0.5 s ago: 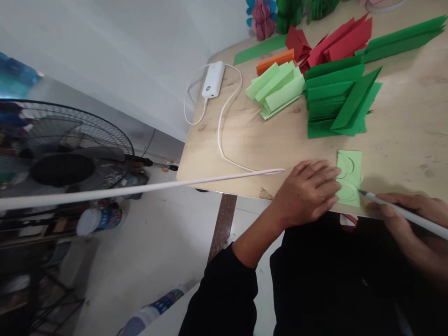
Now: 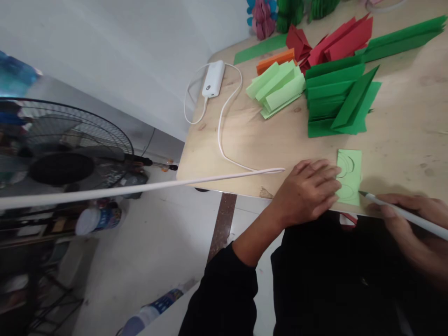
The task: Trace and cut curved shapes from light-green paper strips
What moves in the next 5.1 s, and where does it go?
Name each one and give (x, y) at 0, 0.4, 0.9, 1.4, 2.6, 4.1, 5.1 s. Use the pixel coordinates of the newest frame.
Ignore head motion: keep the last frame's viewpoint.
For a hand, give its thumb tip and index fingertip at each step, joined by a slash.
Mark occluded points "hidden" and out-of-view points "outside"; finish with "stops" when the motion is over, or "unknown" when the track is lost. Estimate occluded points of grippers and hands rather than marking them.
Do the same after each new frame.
white pen: (409, 216) (412, 211) (400, 221) (394, 223) (399, 225) stops
right hand: (385, 209)/(380, 200) (391, 205)/(385, 197) (371, 215)/(364, 207) (364, 216)/(357, 207) (370, 219)/(360, 199) (366, 216)/(360, 196) (365, 215)/(357, 194)

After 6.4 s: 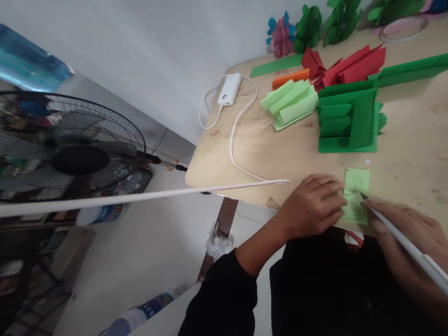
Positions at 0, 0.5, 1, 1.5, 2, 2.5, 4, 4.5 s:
white pen: (406, 243) (406, 243) (404, 241) (403, 251) (399, 252) stops
left hand: (344, 213)/(345, 204) (344, 212)/(344, 203) (343, 209)/(343, 203) (343, 209)/(343, 202) (342, 208)/(343, 201) (342, 210)/(345, 199) (338, 206)/(346, 192) unknown
right hand: (375, 228)/(368, 203) (374, 228)/(368, 203) (373, 226)/(365, 201) (368, 225)/(363, 201) (363, 223)/(361, 200) (364, 224)/(360, 202) (363, 223)/(356, 200) (363, 222)/(356, 200)

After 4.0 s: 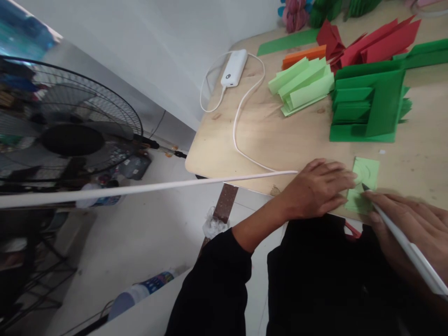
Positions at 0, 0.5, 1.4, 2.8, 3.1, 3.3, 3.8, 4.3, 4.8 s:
white pen: (407, 245) (407, 245) (405, 230) (411, 234) (411, 234) (410, 236) (410, 246) (409, 246) (409, 250)
right hand: (370, 215)/(368, 191) (370, 215)/(368, 192) (380, 220)/(371, 206) (377, 220)/(374, 198) (376, 220)/(372, 196) (375, 221)/(372, 200) (371, 221)/(368, 201) stops

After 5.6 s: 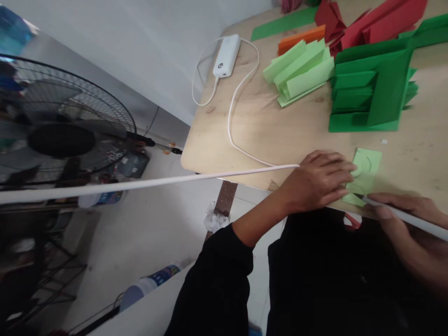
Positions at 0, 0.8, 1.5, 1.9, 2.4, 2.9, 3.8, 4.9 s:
white pen: (407, 217) (399, 218) (398, 220) (399, 220) (404, 220) (410, 219) (413, 216) (412, 209)
right hand: (380, 212)/(372, 201) (365, 210)/(365, 205) (365, 211)/(363, 206) (366, 212)/(366, 207) (376, 212)/(374, 205) (383, 211)/(379, 206) (387, 207)/(386, 204) (388, 200)/(384, 196)

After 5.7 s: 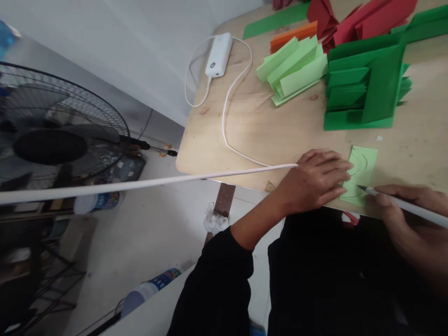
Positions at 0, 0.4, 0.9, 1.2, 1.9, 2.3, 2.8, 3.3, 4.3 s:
light-green paper strip with traced curves: (359, 175) (359, 175) (359, 175) (359, 175) (358, 176) (359, 176) (360, 177) (359, 178) (370, 180)
white pen: (407, 205) (408, 207) (410, 209) (410, 212) (421, 212) (429, 241) (443, 262) (426, 261) (428, 270)
left hand: (344, 186)/(347, 178) (344, 186)/(347, 179) (343, 186)/(348, 177) (344, 186)/(346, 177) (344, 187)/(347, 181) (345, 187)/(346, 181) (342, 180)/(338, 179) (354, 187)/(340, 182) (354, 182)/(356, 180)
right hand: (380, 198)/(379, 196) (381, 199)/(381, 197) (384, 199)/(383, 199) (380, 203)/(381, 202) (390, 201)/(383, 196) (374, 208)/(371, 186) (375, 210)/(377, 187) (372, 207)/(375, 188) (369, 208)/(386, 195)

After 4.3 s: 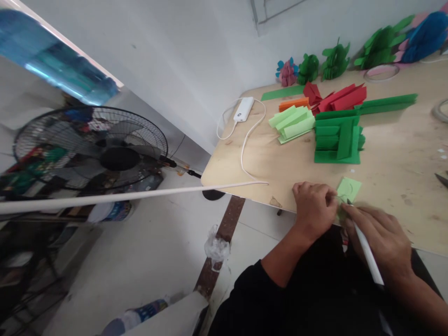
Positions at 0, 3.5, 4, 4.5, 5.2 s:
light-green paper strip with traced curves: (345, 198) (344, 179) (346, 180) stops
white pen: (366, 247) (385, 185) stops
black scissors: (443, 181) hidden (384, 216) stops
left hand: (336, 200)/(337, 199) (362, 189)/(360, 187) (364, 189)/(361, 188) (367, 191)/(364, 188) (364, 194)/(363, 189)

